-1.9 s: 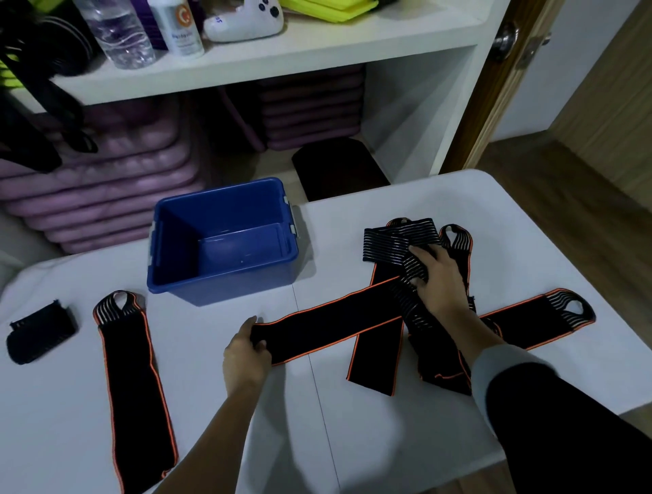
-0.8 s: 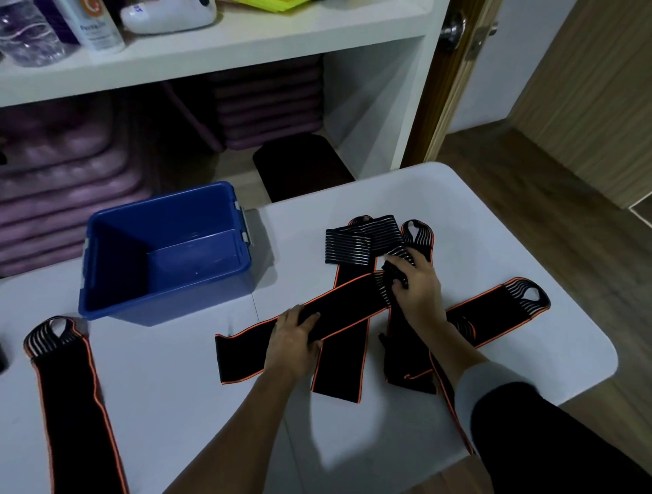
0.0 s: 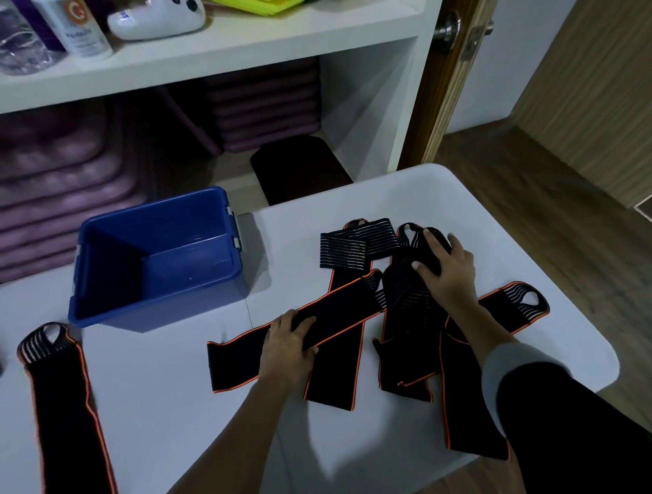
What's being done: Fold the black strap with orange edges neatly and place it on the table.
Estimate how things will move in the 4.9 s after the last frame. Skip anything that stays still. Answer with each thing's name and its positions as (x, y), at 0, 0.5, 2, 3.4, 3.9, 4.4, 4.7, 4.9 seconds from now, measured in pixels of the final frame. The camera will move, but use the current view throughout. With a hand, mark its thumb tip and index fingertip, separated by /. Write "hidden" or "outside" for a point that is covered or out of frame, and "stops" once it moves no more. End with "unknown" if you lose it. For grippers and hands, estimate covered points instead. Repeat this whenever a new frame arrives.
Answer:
black strap with orange edges: (298, 327) (295, 334) (95, 460) (54, 448) (19, 470) (35, 467) (33, 465) (33, 459)
black strap with orange edges: (67, 418) (67, 418) (67, 418) (67, 418) (38, 459) (53, 457) (54, 452) (54, 447)
left hand: (314, 344)/(311, 312) (244, 346)/(246, 321) outside/(62, 463) outside outside outside outside outside
right hand: (414, 260)/(427, 232) (306, 333)/(319, 312) (101, 433)/(127, 341) (78, 418)/(39, 369) outside outside outside/(68, 493) outside

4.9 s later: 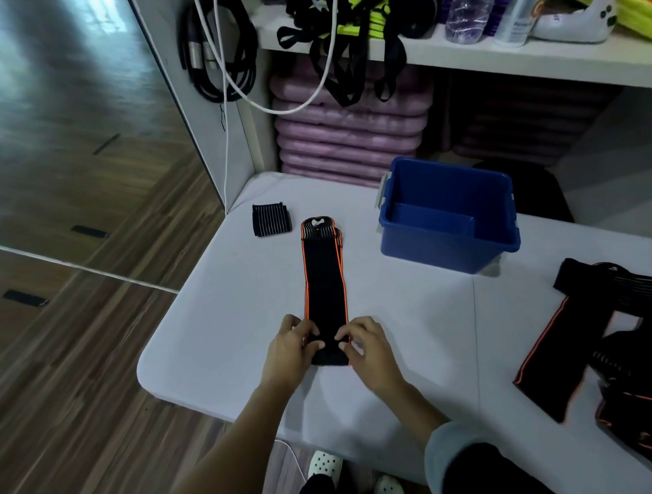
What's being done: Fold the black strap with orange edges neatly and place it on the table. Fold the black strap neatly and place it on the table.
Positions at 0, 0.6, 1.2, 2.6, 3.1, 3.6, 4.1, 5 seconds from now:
black strap with orange edges: (325, 292) (325, 287) (324, 283) (331, 272) (330, 268) (320, 211) (322, 216) (309, 213)
black strap with orange edges: (327, 293) (327, 286) (325, 279) (331, 268) (330, 262) (320, 207) (321, 212) (318, 214)
left hand: (320, 341)/(315, 332) (320, 332)/(319, 316) (320, 339)/(318, 304) (321, 271)/(312, 262) (320, 266)/(317, 254) (309, 208)/(307, 196) (311, 209)/(310, 201) (388, 283)/(394, 278)
right hand: (343, 344)/(335, 339) (336, 340)/(335, 325) (331, 328)/(334, 304) (341, 262)/(352, 252) (334, 270)/(339, 244) (319, 212)/(327, 193) (323, 215)/(328, 198) (437, 294)/(442, 286)

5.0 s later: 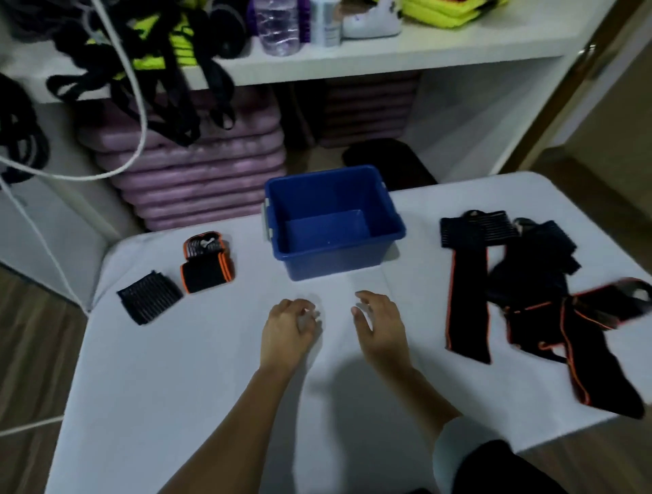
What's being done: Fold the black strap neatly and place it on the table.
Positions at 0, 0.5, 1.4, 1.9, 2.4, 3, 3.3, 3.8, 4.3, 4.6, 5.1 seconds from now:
black strap with white stripes: (475, 229) (475, 229) (453, 242) (464, 237) (459, 241) (439, 228) (398, 240) (240, 297) (237, 324) (243, 317) (246, 312)
left hand: (308, 316)/(312, 308) (454, 304)/(455, 291) (461, 240)/(453, 225) (486, 239)/(474, 218) (463, 225)/(458, 202) (440, 187)/(446, 170) (393, 162)/(388, 146) (138, 102)/(128, 52) (167, 215)/(162, 205) (176, 243)/(176, 237) (183, 254)/(179, 232)
right hand: (357, 308)/(357, 296) (514, 302)/(506, 292) (470, 241)/(473, 225) (471, 222)/(464, 220) (470, 214)/(462, 198) (456, 177)/(451, 169) (420, 152)/(413, 136) (243, 100)/(226, 67) (199, 212)/(197, 204) (197, 238)/(194, 232) (211, 240)/(215, 217)

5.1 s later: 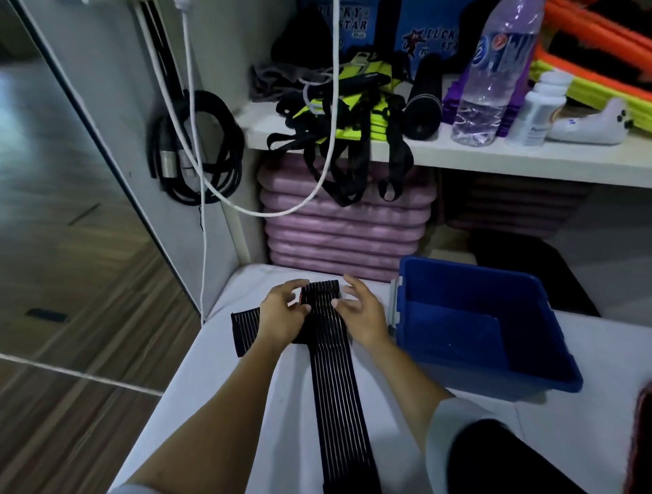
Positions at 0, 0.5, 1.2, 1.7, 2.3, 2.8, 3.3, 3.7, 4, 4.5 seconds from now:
black strap with white stripes: (336, 387) (335, 395) (357, 468) outside (384, 479) stops
black strap with white stripes: outside outside outside outside outside outside outside outside (649, 471) (646, 453)
left hand: (305, 306)/(308, 283) (332, 439)/(337, 419) outside outside outside outside outside outside outside (639, 397)/outside
right hand: (334, 301)/(344, 277) (351, 447)/(344, 429) outside outside outside outside outside outside outside outside

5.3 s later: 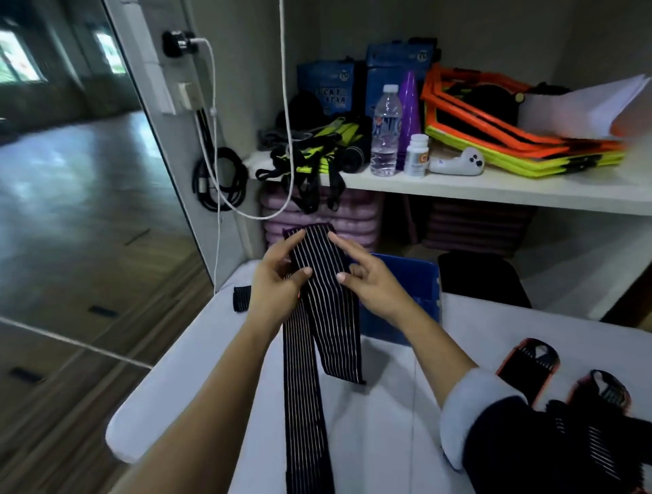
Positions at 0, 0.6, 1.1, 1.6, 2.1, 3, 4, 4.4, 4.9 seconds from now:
black strap with white stripes: (304, 402) (304, 402) (304, 402) (304, 402) (304, 402) (304, 402) (300, 400) (300, 393) (299, 389)
black strap with white stripes: (330, 304) (309, 330) (303, 363) (305, 355) (307, 378) (303, 383) (303, 396) (302, 390) (302, 387)
left hand: (310, 270)/(307, 230) (271, 235)/(270, 195) (279, 301)/(285, 278) (289, 311)/(290, 294) (283, 365)/(290, 354) (290, 468)/(293, 445) outside/(302, 466) (297, 459)/(296, 439) (304, 489)/(296, 453)
right hand: (338, 277)/(328, 237) (309, 248)/(302, 192) (307, 305)/(300, 276) (302, 314)/(306, 291) (318, 367)/(323, 344) (322, 473)/(320, 428) outside/(311, 464) (312, 449)/(315, 448) (311, 485)/(308, 453)

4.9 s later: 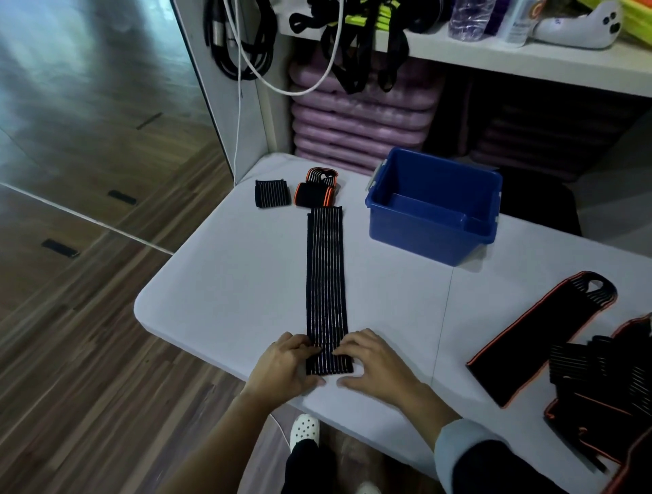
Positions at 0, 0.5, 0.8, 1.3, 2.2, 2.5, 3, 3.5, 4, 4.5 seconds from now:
black strap with white stripes: (326, 292) (326, 277) (325, 277) (324, 263) (319, 257) (319, 256) (316, 250) (314, 249) (285, 234) (246, 225)
black strap with white stripes: (328, 290) (327, 273) (326, 272) (325, 257) (320, 250) (320, 248) (316, 242) (313, 241) (283, 225) (244, 216)
left hand: (329, 382)/(319, 349) (318, 312)/(313, 294) (322, 346)/(317, 311) (315, 284)/(309, 268) (314, 259)/(305, 247) (316, 292)/(313, 259) (307, 246)/(300, 243) (303, 244)/(297, 235) (272, 229)/(267, 215) (232, 215)/(235, 206)
right hand: (334, 379)/(332, 351) (341, 315)/(343, 302) (331, 339)/(332, 311) (338, 289)/(345, 282) (334, 262)/(341, 254) (329, 284)/(329, 251) (326, 242)/(331, 240) (318, 246)/(325, 230) (286, 231)/(299, 210) (250, 218)/(267, 208)

